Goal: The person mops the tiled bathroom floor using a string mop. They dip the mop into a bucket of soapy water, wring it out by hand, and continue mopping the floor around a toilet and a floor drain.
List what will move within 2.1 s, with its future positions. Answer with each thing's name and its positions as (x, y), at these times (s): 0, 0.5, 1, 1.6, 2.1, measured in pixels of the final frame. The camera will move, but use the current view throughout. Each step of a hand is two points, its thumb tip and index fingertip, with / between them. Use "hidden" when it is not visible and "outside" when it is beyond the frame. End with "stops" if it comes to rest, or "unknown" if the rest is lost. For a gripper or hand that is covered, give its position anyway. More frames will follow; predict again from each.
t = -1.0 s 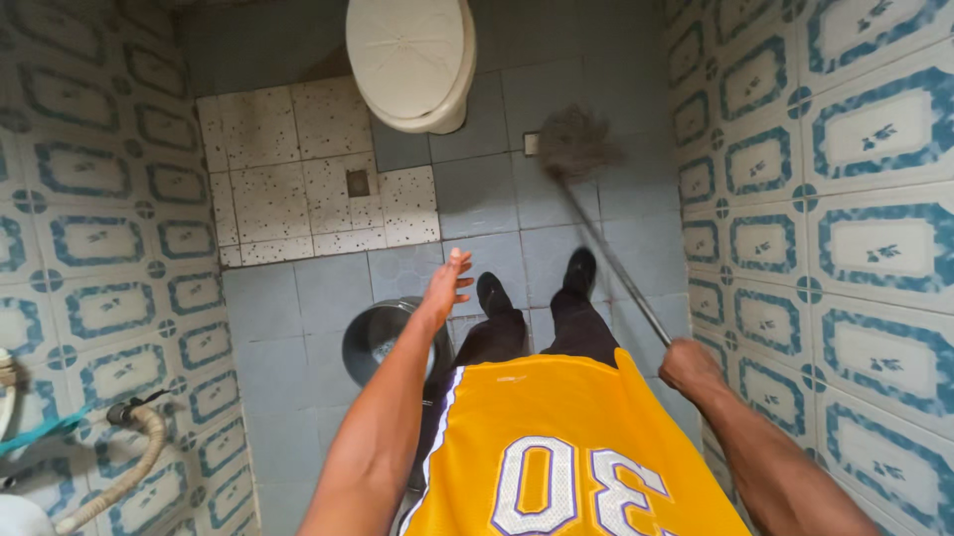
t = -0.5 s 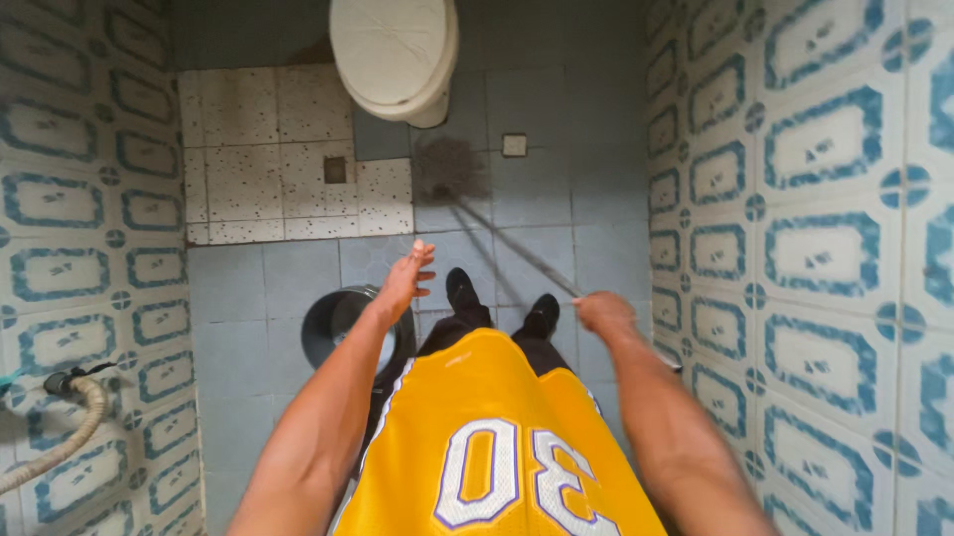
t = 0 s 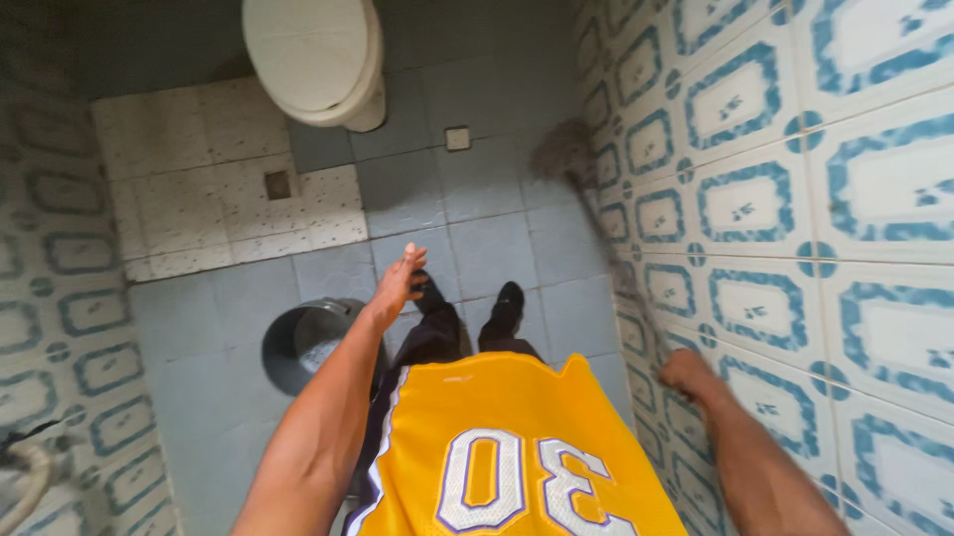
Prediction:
string mop with metal handle: (604, 238) (472, 271) (527, 222) (514, 247) (474, 230)
left hand: (409, 248)/(424, 249) (395, 264)/(411, 262) (388, 251)/(404, 249) (372, 264)/(389, 262) (358, 259)/(375, 257)
right hand: (661, 371)/(668, 376) (579, 353)/(590, 356) (613, 339)/(629, 347) (593, 349)/(593, 352) (560, 305)/(577, 315)

